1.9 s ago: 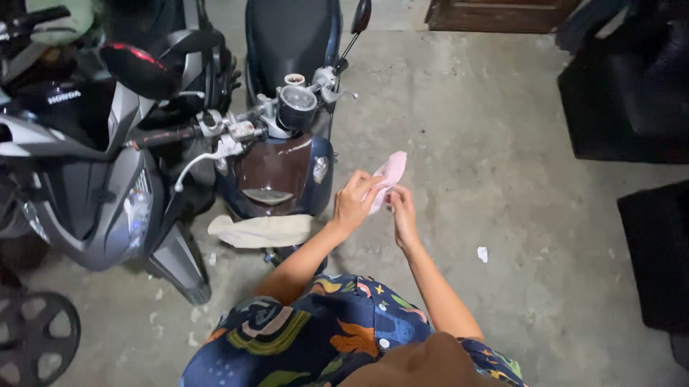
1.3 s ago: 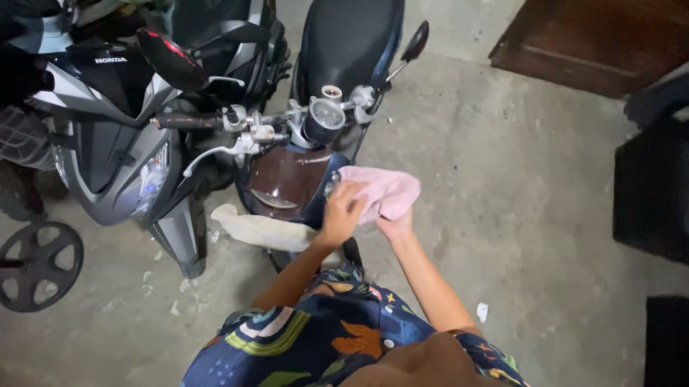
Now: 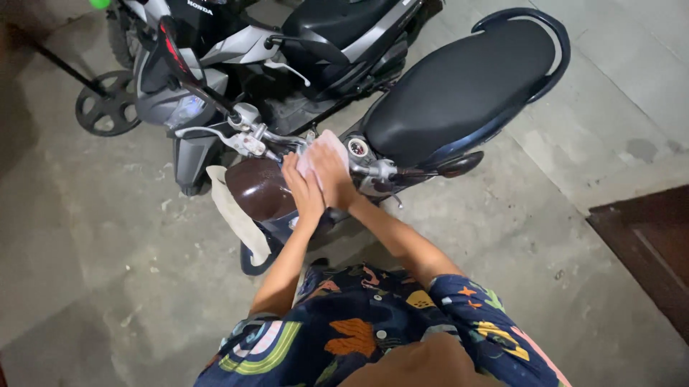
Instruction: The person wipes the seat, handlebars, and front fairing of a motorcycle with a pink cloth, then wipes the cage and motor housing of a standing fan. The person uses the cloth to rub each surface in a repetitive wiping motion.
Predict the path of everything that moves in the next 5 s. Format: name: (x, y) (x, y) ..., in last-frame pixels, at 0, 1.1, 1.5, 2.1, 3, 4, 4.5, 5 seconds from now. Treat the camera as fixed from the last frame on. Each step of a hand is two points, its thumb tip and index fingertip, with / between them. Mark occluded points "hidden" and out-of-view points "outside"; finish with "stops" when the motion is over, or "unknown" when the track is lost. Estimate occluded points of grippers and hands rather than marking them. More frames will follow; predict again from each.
pink cloth: (324, 155) (500, 133) (511, 125) (485, 77) (429, 131) (424, 157) (520, 126) (461, 120)
left hand: (308, 170)/(298, 155) (415, 122)/(406, 104) (449, 123)/(439, 108) (474, 95)/(460, 71) (436, 168)/(415, 166) (416, 185)/(395, 181) (453, 168)/(438, 152) (463, 160)/(449, 145)
right hand: (304, 174)/(306, 150) (520, 125)/(505, 124) (525, 109)/(509, 109) (494, 73)/(486, 70) (418, 148)/(415, 126) (416, 169)/(406, 162) (507, 131)/(504, 119) (450, 124)/(445, 111)

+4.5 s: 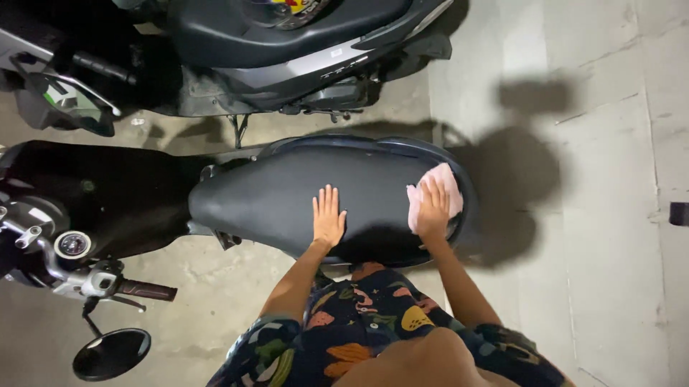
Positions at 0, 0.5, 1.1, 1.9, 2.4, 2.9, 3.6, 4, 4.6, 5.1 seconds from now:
pink cloth: (435, 197) (388, 157) (452, 187) (439, 212) (428, 203) (395, 149) (350, 154) (344, 197) (320, 151) (352, 184)
left hand: (346, 210)/(336, 187) (360, 206)/(351, 184) (359, 206)/(352, 185) (360, 206)/(353, 184) (350, 209)/(347, 188) (332, 202)/(318, 186) (314, 201)/(292, 191) (301, 199)/(277, 194) (297, 205)/(271, 198) (292, 205)/(259, 207)
right hand: (417, 196)/(422, 179) (374, 156)/(371, 139) (439, 184)/(449, 165) (422, 213)/(436, 195) (412, 219)/(403, 206) (373, 155)/(371, 138) (337, 187)/(330, 149) (345, 223)/(326, 210) (304, 167)/(295, 149) (343, 211)/(328, 196)

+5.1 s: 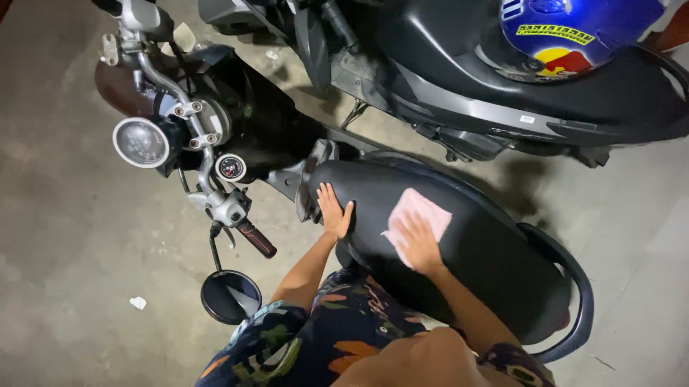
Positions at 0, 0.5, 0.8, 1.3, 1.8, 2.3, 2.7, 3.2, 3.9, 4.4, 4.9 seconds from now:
pink cloth: (418, 225) (350, 178) (375, 220) (444, 202) (452, 199) (450, 260) (469, 197) (508, 278) (434, 178) (461, 178) (388, 134)
left hand: (353, 200)/(328, 181) (338, 199)/(314, 185) (350, 206)/(332, 187) (398, 224)/(377, 198) (404, 233)/(386, 200) (405, 234)/(393, 201) (407, 236)/(390, 203) (408, 230)/(393, 198) (386, 221)/(375, 202) (388, 210)/(371, 185) (358, 195)/(345, 165)
right hand: (392, 239)/(392, 218) (332, 189)/(332, 172) (364, 244)/(358, 231) (420, 213)/(423, 192) (433, 205)/(439, 184) (422, 266)/(428, 247) (452, 196)/(455, 183) (487, 281)/(501, 265) (412, 199)/(411, 180) (447, 201)/(444, 181) (392, 117)/(394, 121)

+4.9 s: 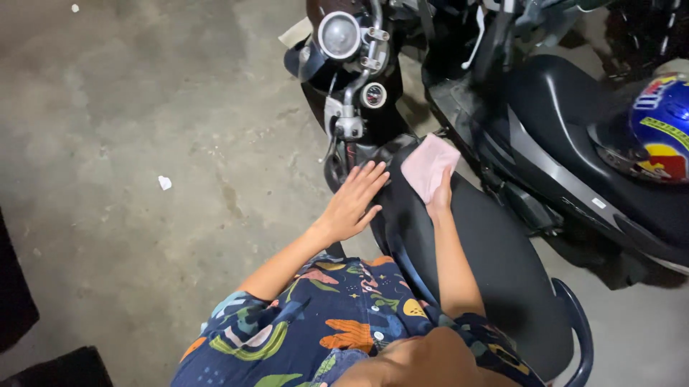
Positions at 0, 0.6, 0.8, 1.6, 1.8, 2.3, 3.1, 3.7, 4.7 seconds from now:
pink cloth: (430, 167) (350, 103) (354, 118) (332, 144) (333, 143) (349, 148) (351, 165) (362, 174) (369, 135)
left hand: (382, 208)/(389, 174) (336, 160)/(324, 131) (338, 161)/(326, 131) (317, 148)/(301, 125) (317, 148)/(304, 127) (323, 152)/(329, 133) (328, 149)/(326, 128) (321, 146)/(322, 126) (314, 143)/(306, 120)
right hand: (445, 155)/(438, 158) (342, 119)/(342, 99) (350, 140)/(350, 120) (328, 149)/(319, 148) (327, 143)/(319, 139) (358, 170)/(348, 165) (350, 176)/(346, 185) (366, 172)/(365, 181) (374, 135)/(375, 145)

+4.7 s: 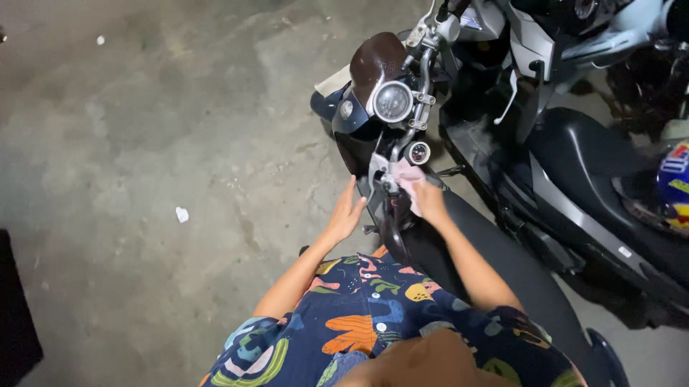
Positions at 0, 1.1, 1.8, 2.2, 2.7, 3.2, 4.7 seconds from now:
pink cloth: (408, 181) (444, 127) (454, 146) (458, 165) (457, 185) (451, 189) (484, 165)
left hand: (365, 199)/(355, 175) (385, 170)/(381, 139) (442, 106)/(453, 81) (461, 120)/(486, 93) (468, 123)/(492, 109) (462, 127)/(490, 114) (505, 77)/(534, 74)
right hand: (413, 182)/(413, 190) (433, 111)/(446, 92) (425, 144)/(437, 121) (461, 145)/(480, 142) (472, 176)/(486, 193) (440, 180)/(464, 194) (476, 155)/(485, 168)

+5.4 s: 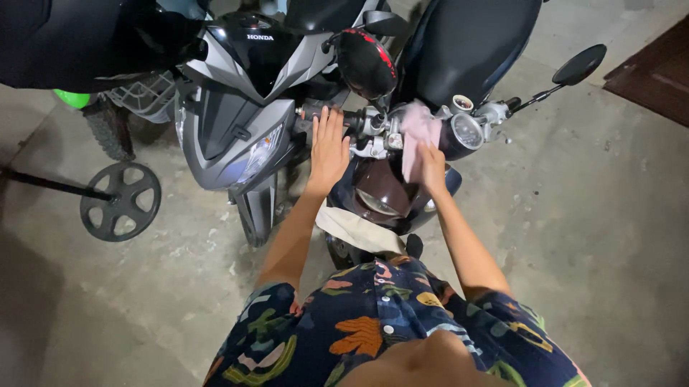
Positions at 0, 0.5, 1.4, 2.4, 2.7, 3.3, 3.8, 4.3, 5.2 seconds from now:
pink cloth: (419, 134) (401, 136) (407, 133) (419, 136) (395, 169) (334, 125) (345, 163) (339, 163) (384, 196)
left hand: (347, 136)/(341, 110) (340, 136)/(344, 113) (344, 135)/(348, 111) (342, 137)/(351, 114) (336, 126)/(347, 114) (281, 125)/(282, 108) (295, 130)/(298, 116) (292, 150)/(281, 125) (336, 216)/(340, 194)
right hand: (421, 145)/(417, 144) (383, 132)/(391, 109) (406, 125)/(406, 115) (416, 159)/(409, 140) (399, 173)/(403, 159) (302, 128)/(297, 109) (349, 174)/(347, 165) (334, 175)/(332, 163) (353, 203)/(360, 183)

